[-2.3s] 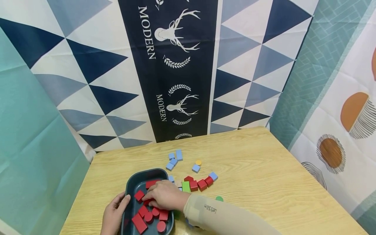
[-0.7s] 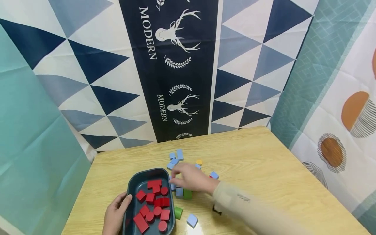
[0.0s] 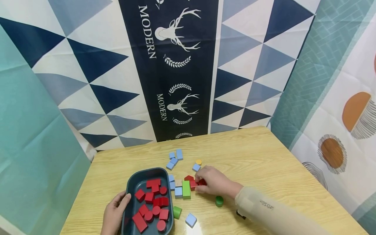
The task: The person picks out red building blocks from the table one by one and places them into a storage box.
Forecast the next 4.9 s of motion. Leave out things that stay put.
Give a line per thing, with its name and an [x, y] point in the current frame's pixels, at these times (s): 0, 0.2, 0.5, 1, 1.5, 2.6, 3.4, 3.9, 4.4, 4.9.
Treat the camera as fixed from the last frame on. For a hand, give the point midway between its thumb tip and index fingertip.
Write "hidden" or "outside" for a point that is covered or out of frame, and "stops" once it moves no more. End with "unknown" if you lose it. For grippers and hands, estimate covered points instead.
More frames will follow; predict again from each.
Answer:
red cube block: [193, 185] [193, 184] [183, 174] [154, 221] [152, 217] stops
red cylinder block: [189, 178] [189, 178] [189, 178] [189, 178] [189, 178] [189, 178] [189, 178] [188, 178] [188, 177] [153, 202]
right hand: [203, 186] [200, 187] [189, 180] [160, 223] [159, 220] [158, 220] [172, 211] [196, 180] [195, 178] [160, 202]

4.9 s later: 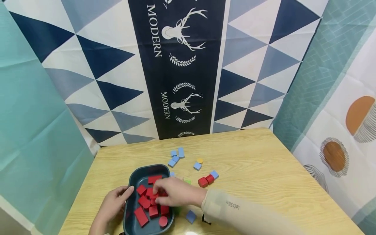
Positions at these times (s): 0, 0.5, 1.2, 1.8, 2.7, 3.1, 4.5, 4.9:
red cylinder block: [210, 179] [210, 179] [210, 179] [210, 179] [205, 169] [156, 202] [149, 224] [150, 223]
right hand: [162, 198] [161, 202] [160, 203] [218, 163] [210, 174] [159, 202] [155, 225] [167, 213]

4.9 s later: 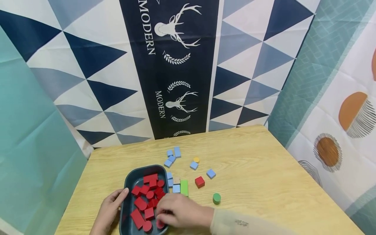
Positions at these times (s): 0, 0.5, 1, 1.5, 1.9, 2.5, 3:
red cube block: [200, 182] [199, 182] [198, 182] [164, 198] [153, 215] [153, 213] [154, 211]
right hand: [164, 216] [206, 180] [204, 186] [170, 201] [158, 222] [159, 216] [160, 214]

